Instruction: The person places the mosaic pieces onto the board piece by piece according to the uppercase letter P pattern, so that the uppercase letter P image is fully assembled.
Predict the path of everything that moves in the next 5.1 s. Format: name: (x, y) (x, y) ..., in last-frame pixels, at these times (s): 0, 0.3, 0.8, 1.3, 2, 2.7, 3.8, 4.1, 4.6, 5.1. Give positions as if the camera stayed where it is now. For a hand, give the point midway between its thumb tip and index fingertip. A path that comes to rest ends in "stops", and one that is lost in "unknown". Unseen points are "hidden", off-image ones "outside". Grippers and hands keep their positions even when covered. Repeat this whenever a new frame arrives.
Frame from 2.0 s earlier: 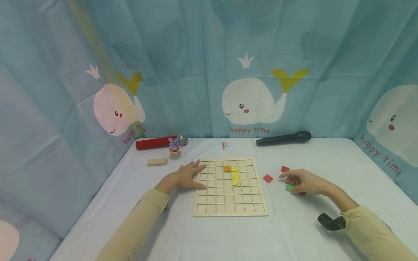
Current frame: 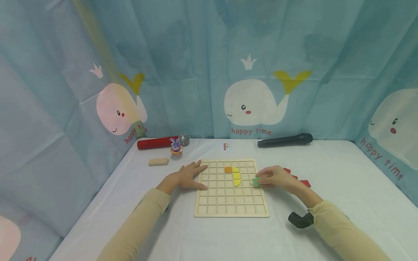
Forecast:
green square mosaic tile: (256, 182) (250, 183) (240, 182) (234, 182) (231, 183) stops
right hand: (254, 181) (247, 182) (238, 181) (232, 182) (227, 182) (227, 182) (229, 176) (239, 171) (262, 163) (275, 157)

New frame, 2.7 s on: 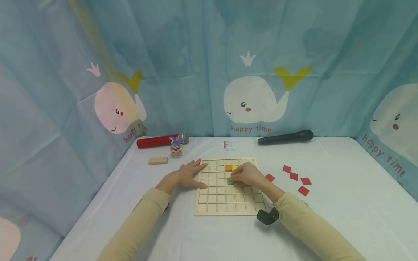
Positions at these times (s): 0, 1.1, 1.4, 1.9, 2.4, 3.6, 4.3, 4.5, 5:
right hand: (227, 180) (229, 175) (239, 170) (262, 162) (275, 155) (281, 167) (281, 168) (282, 168) (282, 161)

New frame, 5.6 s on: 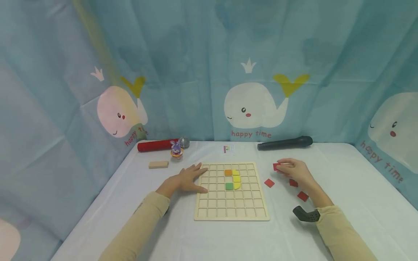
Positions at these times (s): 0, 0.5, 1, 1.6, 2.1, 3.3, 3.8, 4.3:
red square mosaic tile: (276, 167) (260, 169) (245, 171) (233, 171) (226, 172) (222, 173) stops
right hand: (275, 165) (259, 169) (242, 171) (230, 172) (222, 172) (218, 171) (217, 170) (223, 164)

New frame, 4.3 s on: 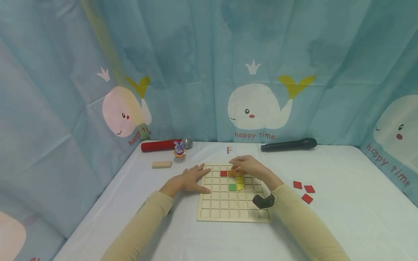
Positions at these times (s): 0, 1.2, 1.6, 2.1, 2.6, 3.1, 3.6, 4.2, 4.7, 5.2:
red square mosaic tile: (273, 184) (273, 184) (273, 184) (272, 183) (274, 183) (271, 178) (265, 176) (253, 175) (243, 176) (235, 177)
right hand: (227, 164) (263, 172) (266, 178) (266, 184) (267, 184) (269, 180) (263, 176) (250, 176) (241, 177) (232, 177)

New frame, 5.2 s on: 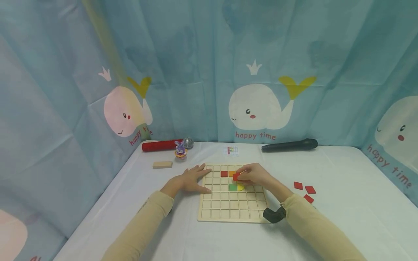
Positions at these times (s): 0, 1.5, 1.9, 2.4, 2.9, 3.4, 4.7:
red square mosaic tile: (236, 177) (225, 181) stops
right hand: (233, 177) (221, 181) (221, 179) (221, 178) (224, 174) (240, 169) (286, 171)

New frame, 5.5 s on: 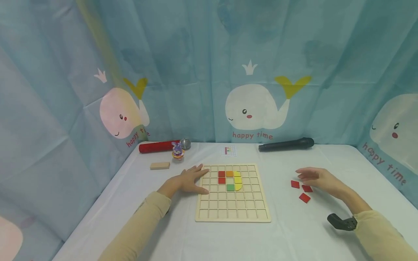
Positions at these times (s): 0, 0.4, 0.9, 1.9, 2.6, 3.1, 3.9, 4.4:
red square mosaic tile: (307, 188) (307, 188) (308, 188) (307, 181) (291, 177) (274, 177) (250, 179) (238, 182)
right hand: (298, 179) (299, 184) (301, 189) (304, 184) (287, 180) (269, 178) (245, 181) (234, 184)

